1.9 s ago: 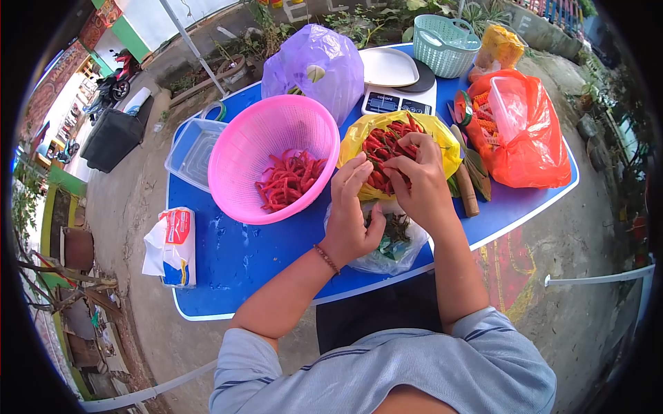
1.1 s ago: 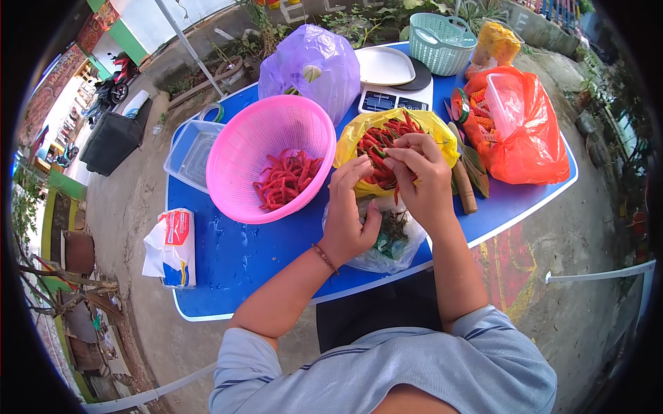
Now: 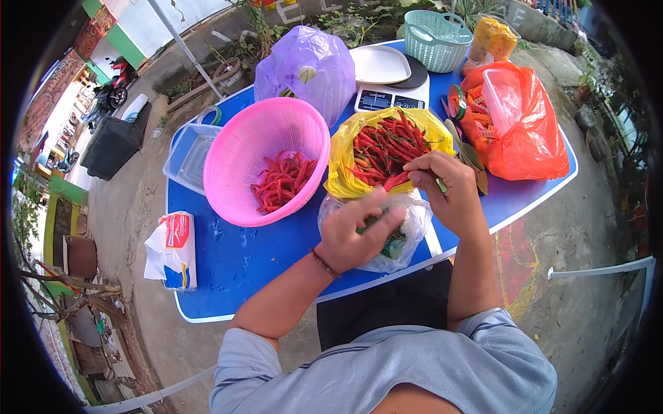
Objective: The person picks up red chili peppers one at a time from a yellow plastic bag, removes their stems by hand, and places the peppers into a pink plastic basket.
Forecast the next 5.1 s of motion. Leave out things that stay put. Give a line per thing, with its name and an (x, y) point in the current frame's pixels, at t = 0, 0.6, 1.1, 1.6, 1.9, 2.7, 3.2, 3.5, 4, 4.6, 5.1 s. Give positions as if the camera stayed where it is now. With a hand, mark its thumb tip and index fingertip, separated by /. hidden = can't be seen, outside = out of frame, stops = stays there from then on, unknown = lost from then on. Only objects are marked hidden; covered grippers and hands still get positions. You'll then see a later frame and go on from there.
red chili pepper: (396, 181) (382, 193) (377, 196) (358, 196) (372, 184) (385, 175) hidden hidden hidden hidden hidden
red chili pepper: hidden hidden hidden hidden hidden hidden hidden hidden hidden (389, 179) (376, 202)
left hand: (390, 218)/(399, 208) (382, 202)/(378, 189) (379, 199)/(376, 193) (372, 195)/(373, 186) (370, 194)/(364, 177) (385, 218)/(368, 200) (378, 209)/(353, 187) (372, 207)/(360, 172) (369, 203)/(357, 162) (369, 193)/(375, 178) (369, 188)/(376, 178)
right hand: (412, 173)/(411, 165) (397, 192)/(396, 184) (391, 198)/(393, 194) (396, 187)/(395, 186) (397, 210)/(398, 196) (414, 183)/(416, 174) (354, 168)/(344, 152) (392, 163)/(383, 151) (376, 174)/(374, 165) (393, 175)/(390, 168) (389, 199)/(389, 193)

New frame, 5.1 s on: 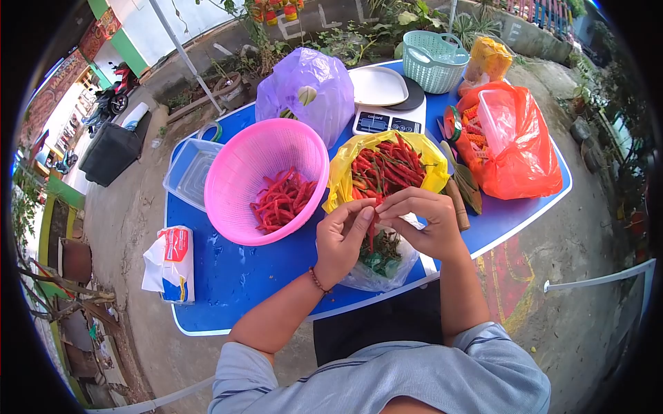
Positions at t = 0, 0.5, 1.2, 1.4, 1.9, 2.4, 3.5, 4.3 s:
red chili pepper: (373, 224) (387, 212) (370, 222) (370, 225) (366, 215) (374, 220) hidden hidden
left hand: (366, 211)/(373, 201) (378, 223)/(379, 209) (380, 225)/(374, 219) (383, 226)/(377, 221) (370, 220)/(366, 204) (379, 227)/(366, 204) (371, 230)/(354, 201) (367, 224)/(360, 190)
right hand: (386, 221)/(386, 216) (400, 212)/(400, 205) (393, 218)/(392, 215) (394, 219)/(395, 218) (391, 238)/(396, 229) (400, 220)/(395, 214) (379, 191)/(371, 180) (397, 181)/(401, 170)

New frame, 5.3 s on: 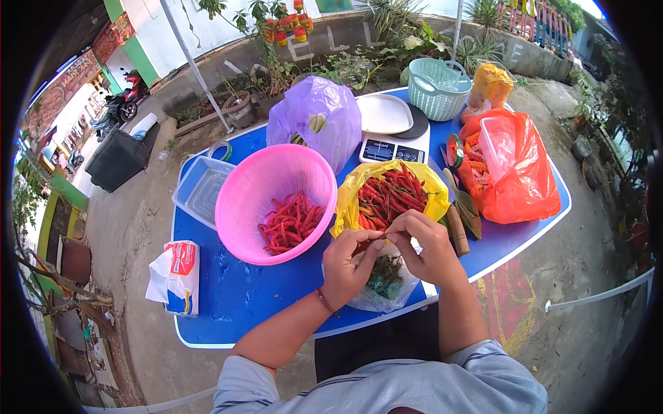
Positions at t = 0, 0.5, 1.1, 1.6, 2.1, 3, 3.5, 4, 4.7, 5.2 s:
red chili pepper: (363, 245) (356, 241) (371, 244) (354, 214) (308, 217) hidden hidden hidden hidden hidden
red chili pepper: hidden hidden hidden hidden hidden hidden (384, 209) (368, 245) (357, 248) (375, 245)
left hand: (379, 242)/(378, 234) (369, 239)/(369, 231) (380, 250)/(364, 223) (385, 262)/(359, 256) (380, 260)/(361, 257) (371, 249)/(363, 222) (376, 248)/(367, 215) (379, 251)/(377, 242) (366, 247)/(365, 244) (376, 249)/(375, 238)
right hand: (392, 234)/(394, 231) (393, 248)/(394, 245) (395, 244)/(393, 236) (383, 226)/(384, 219) (385, 201)/(376, 193) (384, 217)/(378, 208) (397, 204)/(398, 200) (392, 245)/(392, 238) (385, 252)/(387, 249) (396, 257)/(399, 243)

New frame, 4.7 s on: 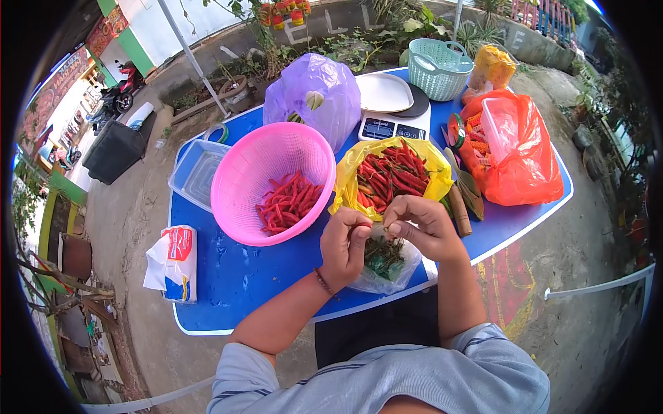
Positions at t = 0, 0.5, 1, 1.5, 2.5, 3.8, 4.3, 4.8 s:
red chili pepper: (357, 227) (376, 224) (383, 226) (374, 208) hidden hidden hidden hidden
left hand: (366, 226)/(365, 223) (377, 228)/(376, 216) (380, 230)/(379, 221) (388, 245)/(374, 233) (388, 230)/(381, 209) (378, 224)/(370, 193) (372, 219)/(374, 212) (381, 224)/(381, 218)
right hand: (386, 231)/(388, 228) (397, 236)/(401, 222) (402, 236)/(398, 217) (406, 215)/(406, 205) (385, 186)/(375, 172) (384, 213)/(383, 203) (392, 216)/(396, 210) (396, 222)/(398, 218)

